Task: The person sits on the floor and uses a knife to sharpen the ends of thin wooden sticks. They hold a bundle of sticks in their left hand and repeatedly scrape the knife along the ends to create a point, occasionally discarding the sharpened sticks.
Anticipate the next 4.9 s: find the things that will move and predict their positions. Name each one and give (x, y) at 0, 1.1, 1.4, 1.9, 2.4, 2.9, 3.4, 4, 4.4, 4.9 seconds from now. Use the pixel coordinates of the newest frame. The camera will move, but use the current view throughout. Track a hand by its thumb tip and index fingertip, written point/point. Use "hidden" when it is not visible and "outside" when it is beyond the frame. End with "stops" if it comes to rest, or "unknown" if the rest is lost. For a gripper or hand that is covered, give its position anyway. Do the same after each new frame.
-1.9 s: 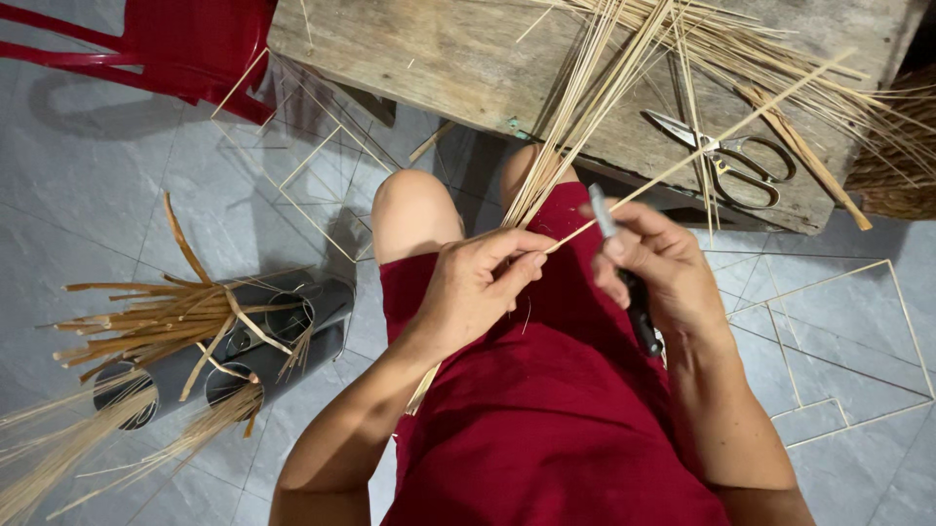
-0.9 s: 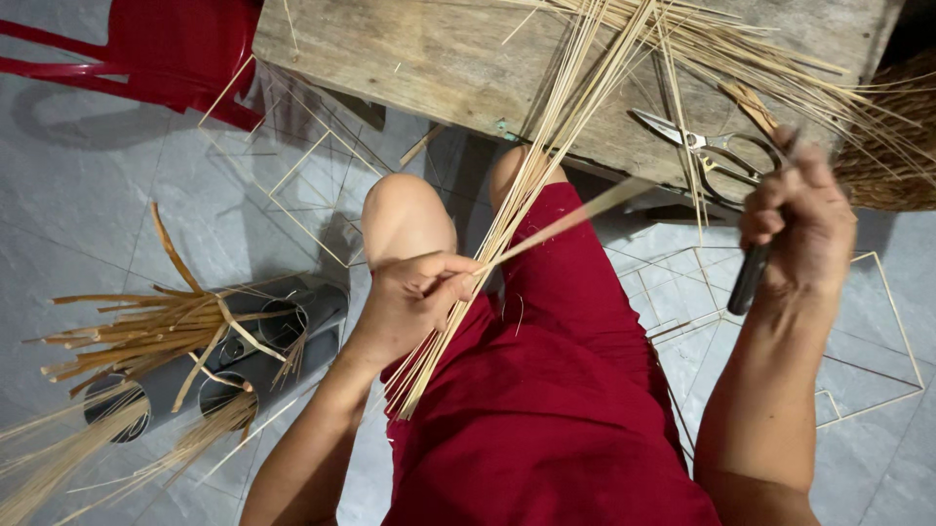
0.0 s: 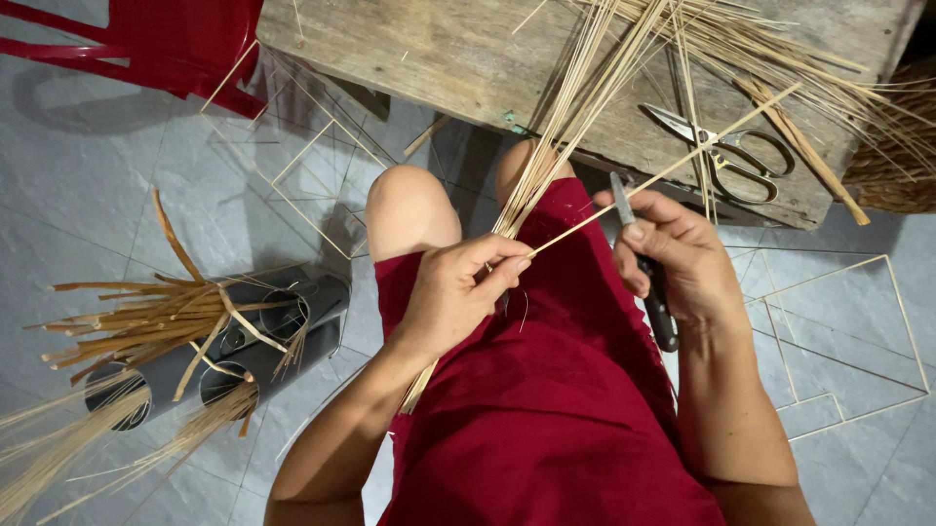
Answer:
black-handled knife: (643, 263) (601, 283) (606, 273) (696, 238) (713, 236) (584, 301) (550, 284) (616, 253) (656, 241) (623, 247)
thin wooden stick: (600, 213) (605, 187) (615, 189) (564, 235) (503, 219) (257, 57) (280, 218) (543, 184) (598, 176) (640, 155)
left hand: (523, 265)/(528, 253) (522, 251)/(531, 239) (523, 254)/(534, 254) (481, 281)/(490, 283) (487, 225)/(492, 214) (238, 69)/(238, 64) (277, 234)/(268, 225) (530, 214)/(545, 205) (529, 209)/(545, 188) (502, 255)/(515, 249)
right hand: (630, 228)/(606, 202) (581, 260)/(558, 209) (586, 248)/(561, 226) (701, 196)/(673, 165) (722, 193)/(704, 158) (560, 273)/(529, 252) (526, 267)/(498, 203) (601, 210)/(583, 161) (647, 199)/(625, 143) (601, 216)/(577, 190)

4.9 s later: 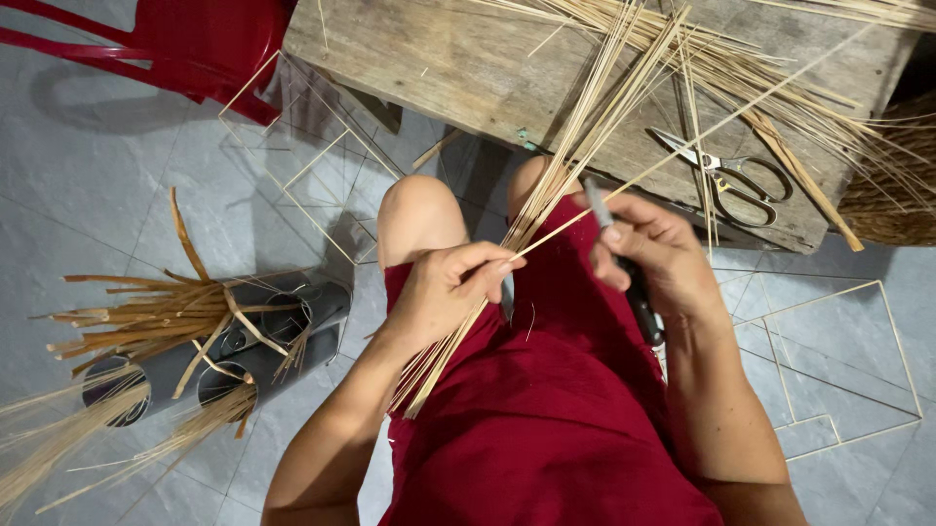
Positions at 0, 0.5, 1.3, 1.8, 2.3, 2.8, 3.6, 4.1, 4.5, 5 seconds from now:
black-handled knife: (624, 263) (688, 241) (806, 234) (606, 280) (642, 264) (773, 246) (679, 266) (698, 325) (726, 317) (741, 355)
bundle of thin wooden sticks: (538, 205) (538, 205) (538, 205) (538, 205) (538, 205) (531, 208) (544, 209) (559, 206) (593, 203) (607, 222)
thin wooden stick: (643, 175) (677, 170) (549, 198) (665, 138) (654, 178) hidden hidden hidden hidden hidden
left hand: (507, 266)/(519, 261) (441, 293)/(456, 289) (444, 271)/(460, 263) (500, 254)/(519, 253) (509, 265)/(528, 266) (496, 247)/(509, 245) (530, 238)/(544, 239) (555, 232)/(567, 233) (567, 237)/(579, 241) (574, 250)/(588, 251)
right hand: (605, 232)/(582, 206) (682, 202)/(659, 171) (863, 160)/(845, 143) (585, 253)/(571, 200) (630, 223)/(613, 198) (817, 188)/(814, 164) (701, 215)/(680, 203) (708, 260)/(697, 251) (730, 252)/(765, 252) (771, 290)/(818, 291)

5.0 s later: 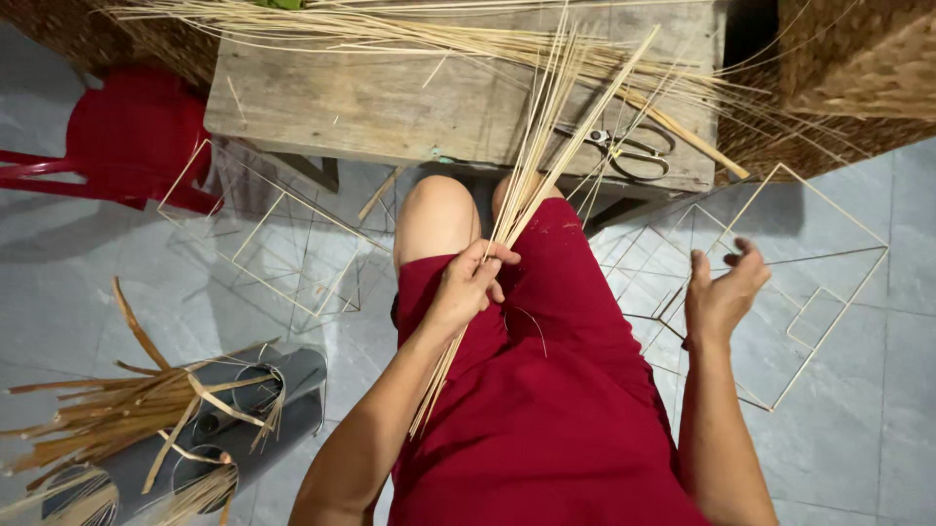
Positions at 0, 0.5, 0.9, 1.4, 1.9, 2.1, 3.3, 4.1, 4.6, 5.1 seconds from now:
black-handled knife: (690, 324) (630, 242) (684, 229) (803, 200) outside (737, 39) (676, 253) (528, 313) (537, 313) (569, 297)
bundle of thin wooden sticks: (507, 226) (505, 230) (511, 229) (494, 231) (547, 243) (552, 267) (574, 245) stops
thin wooden stick: hidden hidden hidden hidden hidden hidden (399, 102) (403, 79) (434, 65) (411, 97)
small bunch of thin sticks: (608, 149) (624, 125) (634, 105) hidden hidden hidden hidden hidden hidden hidden
left hand: (496, 261)/(509, 259) (499, 257)/(512, 255) (504, 258)/(516, 256) (493, 250)/(503, 249) (514, 276)/(524, 276) (514, 292)/(524, 290) (429, 160)/(450, 155) (406, 102)/(407, 94) (424, 97)/(424, 90) (510, 217)/(506, 215)
right hand: (698, 255)/(737, 245) (606, 158)/(611, 191) (590, 167)/(605, 182) (820, 140)/(788, 148) outside outside (646, 203)/(626, 182) (516, 288)/(496, 287) (524, 286)/(502, 288) (570, 271)/(552, 266)

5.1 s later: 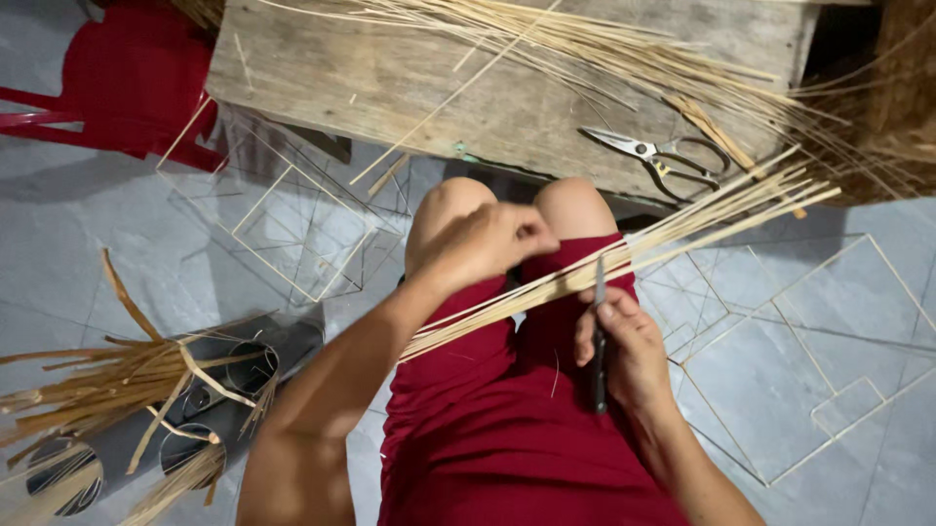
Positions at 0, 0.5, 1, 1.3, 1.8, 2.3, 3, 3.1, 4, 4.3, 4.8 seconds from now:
black-handled knife: (600, 333) (636, 347) (634, 324) (625, 265) (635, 181) (615, 170) (622, 200) (628, 221) (563, 360) (576, 345) (551, 373)
bundle of thin wooden sticks: (607, 263) (598, 272) (596, 267) (578, 187) (649, 75) (657, 93) (623, 129) stops
thin wooden stick: hidden hidden hidden hidden hidden hidden (615, 59) (604, 96) (563, 285) (513, 318) (514, 320)
left hand: (547, 237)/(543, 233) (556, 268)/(553, 265) (551, 292)/(559, 281) (548, 224)/(561, 216) (625, 91)/(628, 80) (601, 105)/(598, 107) (570, 115)/(582, 95) (555, 143)/(565, 126) (453, 367)/(449, 363) (418, 388)/(413, 388) (459, 371)/(474, 360)
right hand: (605, 306)/(586, 296) (654, 318)/(636, 305) (640, 288)/(630, 270) (629, 234)/(623, 197) (653, 155)/(648, 125) (632, 141)/(623, 115) (634, 162)/(623, 129) (640, 182)/(624, 145) (548, 338)/(526, 298) (568, 316)/(548, 279) (531, 352)/(510, 315)

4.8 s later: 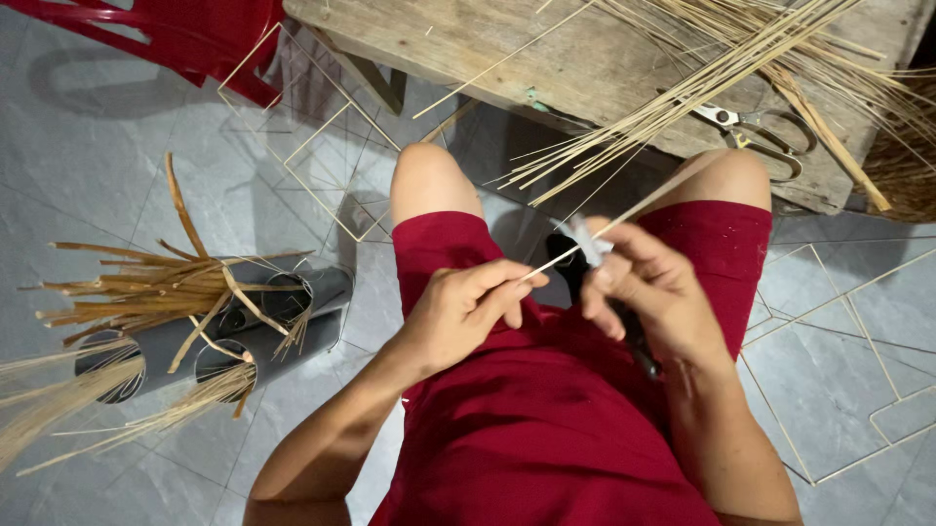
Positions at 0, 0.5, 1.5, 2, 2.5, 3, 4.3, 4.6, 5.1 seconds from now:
black-handled knife: (617, 297) (680, 266) (742, 245) (586, 329) (583, 290) (722, 281) (765, 245) (719, 255) (610, 315)
thin wooden stick: (585, 241) (593, 239) (537, 260) (540, 157) (587, 187) (559, 174) (523, 258) (297, 124) (454, 141)
left hand: (523, 285)/(537, 280) (472, 297)/(489, 299) (427, 316)/(443, 311) (477, 251)/(499, 238) (523, 259)/(540, 252) (500, 255)/(517, 249) (460, 291)/(476, 298) (318, 166)/(328, 153) (431, 148)/(436, 137)
right hand: (600, 273)/(581, 237) (673, 233)/(658, 203) (749, 200)/(733, 174) (562, 310)/(537, 250) (566, 278)/(576, 202) (739, 209)/(775, 139) (793, 182)/(789, 154) (737, 200)/(722, 178) (590, 283)/(572, 215)

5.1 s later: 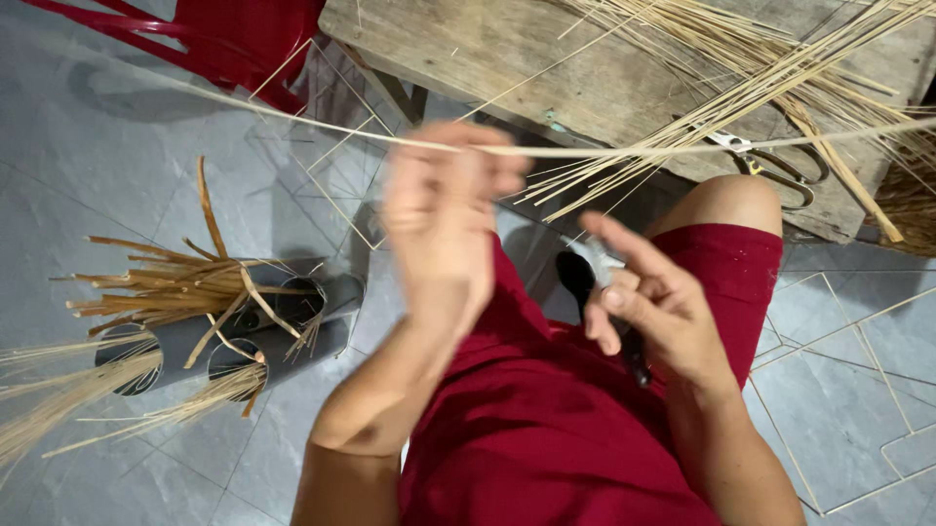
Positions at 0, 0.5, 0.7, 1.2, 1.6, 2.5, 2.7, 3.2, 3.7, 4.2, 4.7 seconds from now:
black-handled knife: (626, 324) (684, 282) (674, 285) (622, 303) (666, 287) (693, 279) (723, 273) (784, 265) (608, 318) (623, 299) (623, 286)
thin wooden stick: (490, 149) (663, 214) (637, 223) (685, 198) (685, 214) (630, 242) (601, 252) (577, 262) (571, 218) (576, 224) (582, 223)
left hand: (468, 155)/(472, 145) (607, 265)/(622, 252) (550, 233)/(558, 206) (565, 267)/(574, 261) (508, 287)/(520, 286) (485, 293)/(499, 291) (467, 295)/(480, 292) (453, 298)/(466, 298) (507, 262)/(521, 259) (508, 274)/(523, 277) (520, 280)/(535, 281)
right hand: (608, 292)/(592, 226) (685, 246)/(672, 200) (673, 255)/(656, 211) (609, 269)/(592, 240) (662, 251)/(643, 222) (694, 241)/(674, 215) (727, 233)/(710, 204) (805, 216)/(797, 191) (593, 290)/(576, 239) (616, 262)/(595, 203) (621, 247)/(613, 192)

